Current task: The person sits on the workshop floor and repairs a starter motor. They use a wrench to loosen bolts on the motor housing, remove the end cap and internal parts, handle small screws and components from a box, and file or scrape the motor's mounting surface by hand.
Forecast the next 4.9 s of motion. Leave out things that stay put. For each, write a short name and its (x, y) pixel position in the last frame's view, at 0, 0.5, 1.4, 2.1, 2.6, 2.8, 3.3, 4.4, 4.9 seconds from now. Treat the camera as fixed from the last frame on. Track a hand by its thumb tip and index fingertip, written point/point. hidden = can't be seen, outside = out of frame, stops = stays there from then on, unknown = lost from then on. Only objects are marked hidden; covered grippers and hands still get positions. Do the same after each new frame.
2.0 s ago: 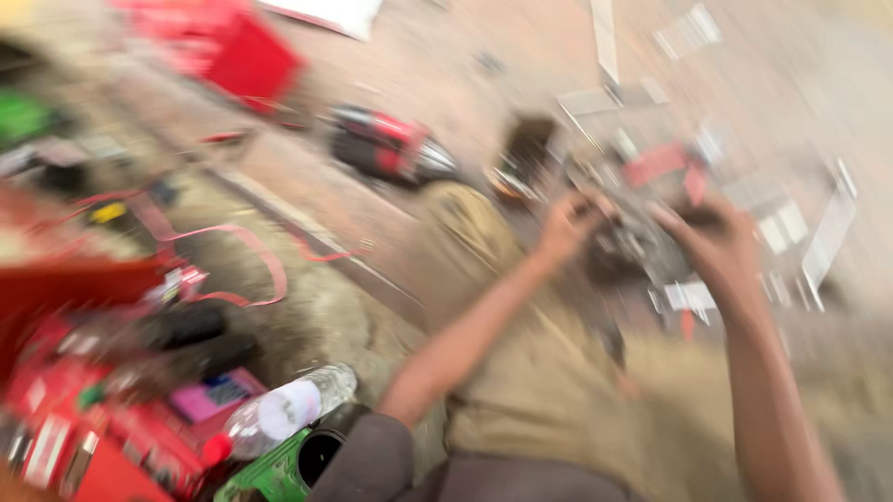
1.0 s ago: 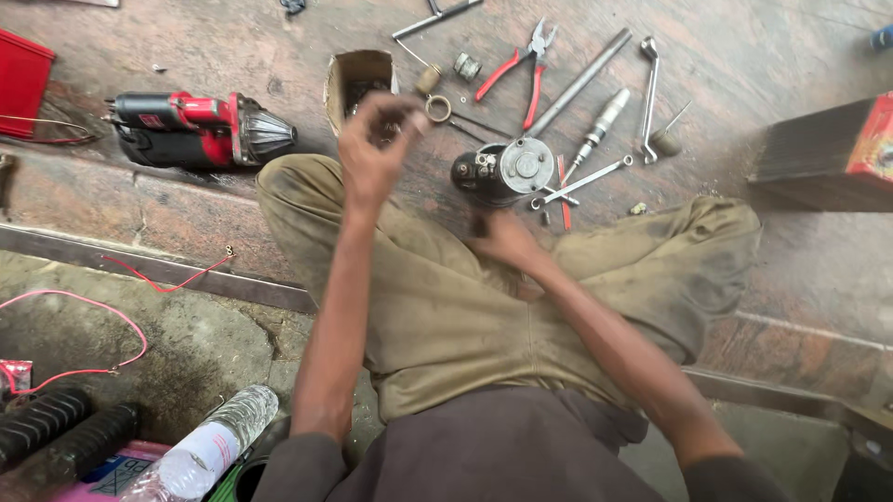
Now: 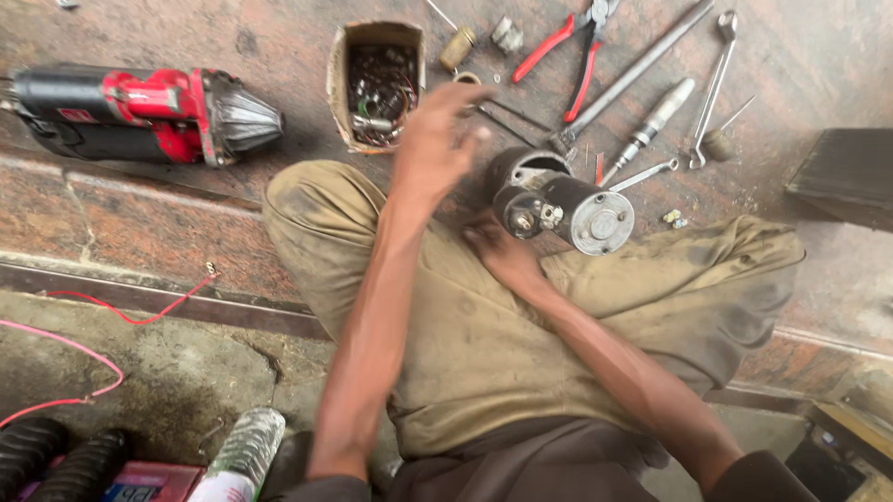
starter motor drive housing with solenoid: (522, 192) (522, 192) (522, 192) (522, 192) (513, 186) (507, 179) (505, 174) (493, 175) (501, 174)
black cylindrical motor body with silver end cap: (594, 218) (594, 218) (594, 218) (594, 218) (588, 204) (592, 202) (592, 204) (568, 194) (576, 193)
long offset ring spanner: (713, 91) (713, 91) (713, 91) (713, 91) (713, 91) (713, 91) (713, 91) (700, 78) (761, 32)
pair of long dark through-bolts: (515, 123) (518, 137) (525, 114) (457, 135) (435, 166) stops
left hand: (480, 132)/(485, 91) (499, 125)/(518, 112) (528, 112)/(515, 91) (455, 141)/(458, 99) (520, 220)/(533, 155) (509, 206)/(517, 163) (510, 194)/(516, 157) (500, 201)/(506, 152) (510, 199)/(513, 150)
right hand: (468, 234)/(474, 225) (489, 258)/(491, 244) (471, 239)/(473, 223) (435, 175)/(430, 148) (553, 244)/(628, 192) (521, 207)/(565, 140) (518, 204)/(570, 153) (660, 96)/(680, 95) (753, 57)/(748, 13)

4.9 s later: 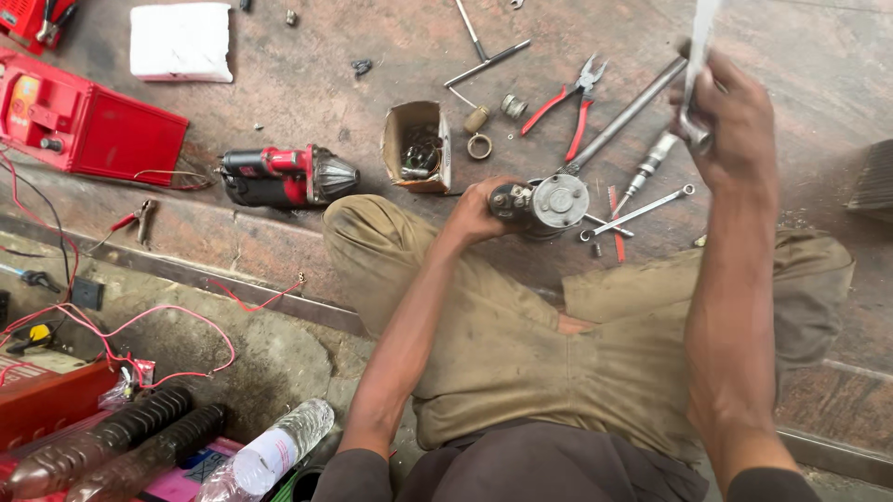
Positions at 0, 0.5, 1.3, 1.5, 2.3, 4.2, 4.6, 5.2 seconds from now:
starter motor drive housing with solenoid: (516, 205) (540, 205) (556, 206) (539, 208) (541, 201) (532, 220) (529, 215) (524, 191)
black cylindrical motor body with silver end cap: (560, 201) (579, 202) (590, 200) (574, 205) (582, 187) hidden hidden (702, 163)
long offset ring spanner: (698, 63) (400, 80) (335, 126) stops
left hand: (527, 226)/(526, 187) (541, 232)/(548, 186) (545, 235)/(553, 174) (544, 235)/(546, 184) (541, 224)/(548, 183) (529, 259)/(535, 198) (517, 246)/(519, 191) (517, 196)/(503, 180)
right hand: (696, 81)/(686, 54) (411, 78)/(390, 71) (576, 170)/(588, 101) (557, 255)/(585, 186) (551, 196)/(586, 158) unknown

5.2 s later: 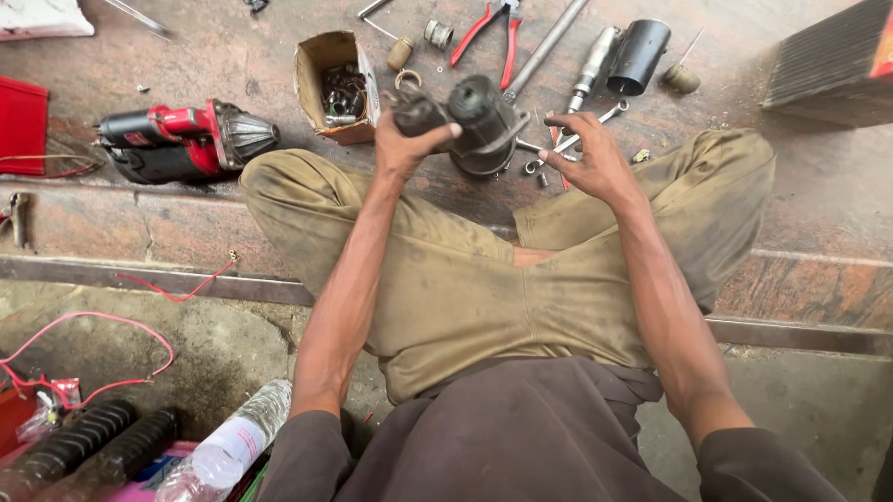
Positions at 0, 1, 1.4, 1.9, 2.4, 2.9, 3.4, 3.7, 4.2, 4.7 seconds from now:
starter motor drive housing with solenoid: (460, 123) (454, 135) (463, 150) (472, 143) (477, 141) (462, 136) (447, 141) (458, 146) (465, 158) (458, 172)
left hand: (453, 129)/(437, 114) (422, 110)/(421, 116) (447, 126)/(446, 130) (452, 145)/(421, 109) (464, 163)/(465, 104) (453, 156)/(457, 98) (439, 172)/(458, 113) (451, 170)/(462, 114) (455, 179)/(471, 121) (447, 187)/(462, 130)
right hand: (542, 157)/(550, 121) (525, 155)/(535, 115) (467, 183)/(473, 130) (473, 169)/(481, 114) (593, 120)/(611, 86) (599, 196)/(616, 167) (567, 210)/(577, 178) (570, 205)/(580, 173) (633, 134)/(652, 103) (572, 151)/(579, 129)

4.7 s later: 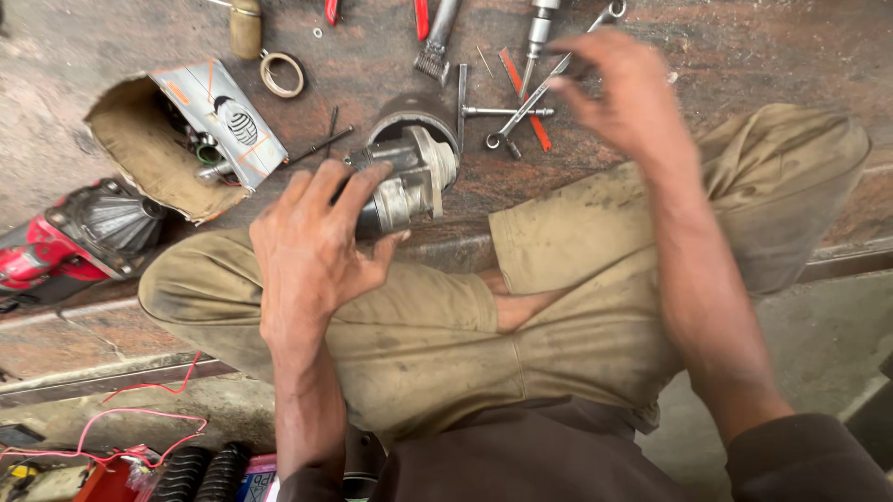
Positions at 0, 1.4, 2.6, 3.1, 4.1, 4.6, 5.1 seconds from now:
starter motor drive housing with solenoid: (402, 179) (414, 244) (408, 263) (408, 263) (408, 263) (416, 168) (404, 174)
small T-handle socket wrench: (495, 112) (566, 36) outside outside (534, 231) (465, 140) (437, 151)
left hand: (391, 238)/(382, 168) (407, 215)/(396, 131) outside (498, 228)/(520, 197) (463, 190)/(479, 165) (397, 113)/(406, 95) (388, 180)/(370, 126)
right hand: (552, 86)/(557, 49) (556, 34)/outside outside (727, 400)/(697, 341) (539, 146)/(524, 134) (449, 106)/(448, 97) (447, 106)/(471, 121)

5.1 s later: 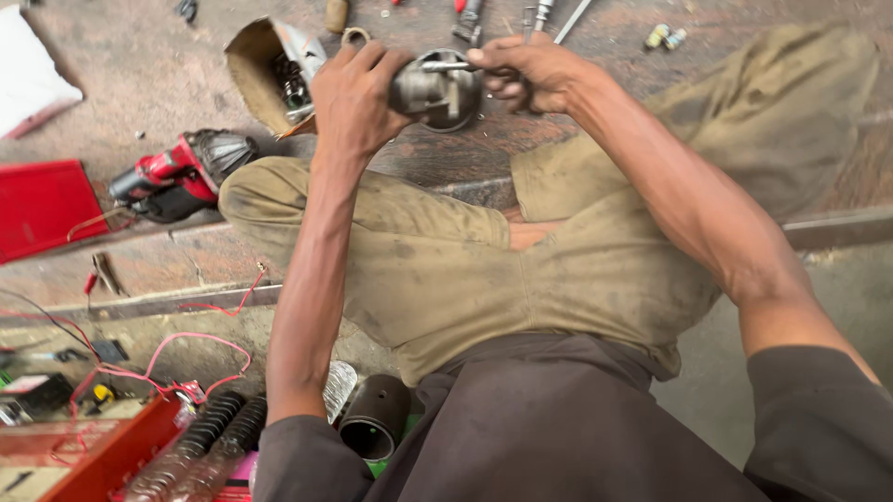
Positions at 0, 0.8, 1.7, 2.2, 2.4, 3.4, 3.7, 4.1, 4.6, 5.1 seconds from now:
small T-handle socket wrench: (458, 66) (473, 38) (509, 37) (495, 39) (501, 41) (491, 44) (498, 45) (491, 39) (491, 40) (499, 37)
left hand: (425, 116)/(411, 58) (433, 111)/(404, 57) (437, 95)/(429, 49) (434, 94)/(428, 45) (442, 96)/(429, 45) (436, 102)/(423, 54) (427, 100)/(427, 48) (426, 105)/(423, 49) (428, 100)/(423, 47) (434, 95)/(427, 45)
right hand: (475, 55)/(495, 68) outside/(520, 14) (536, 52)/outside outside/(563, 11) outside outside (547, 22)/(531, 5) (509, 47)/outside outside/(521, 5) outside/(537, 15)

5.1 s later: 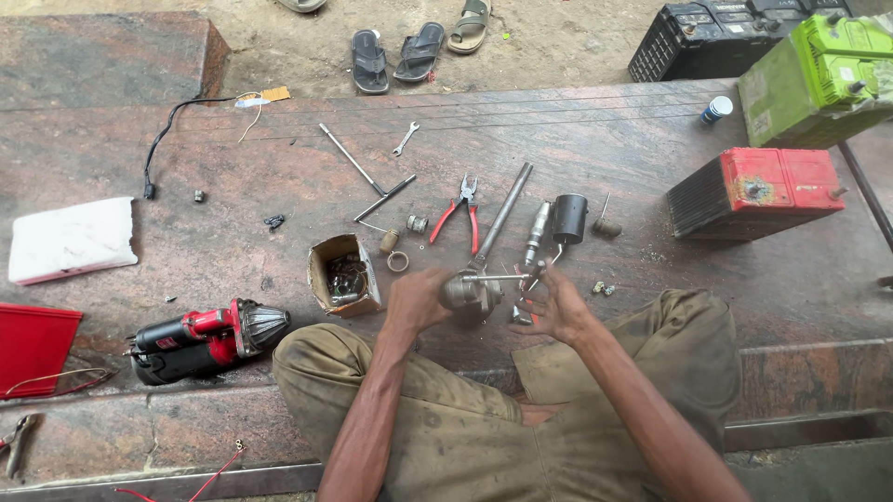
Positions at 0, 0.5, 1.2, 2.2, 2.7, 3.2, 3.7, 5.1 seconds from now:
small T-handle socket wrench: (500, 278) (499, 274) (497, 278) (499, 276) (492, 272) (480, 272) (492, 272) (500, 276)
right hand: (546, 260)/(523, 269) (534, 280)/(525, 267) (532, 267)/(527, 261) (538, 265)/(525, 272) (521, 270)/(521, 253) (509, 283)/(500, 277) (519, 259)/(512, 258) (535, 273)/(517, 266)

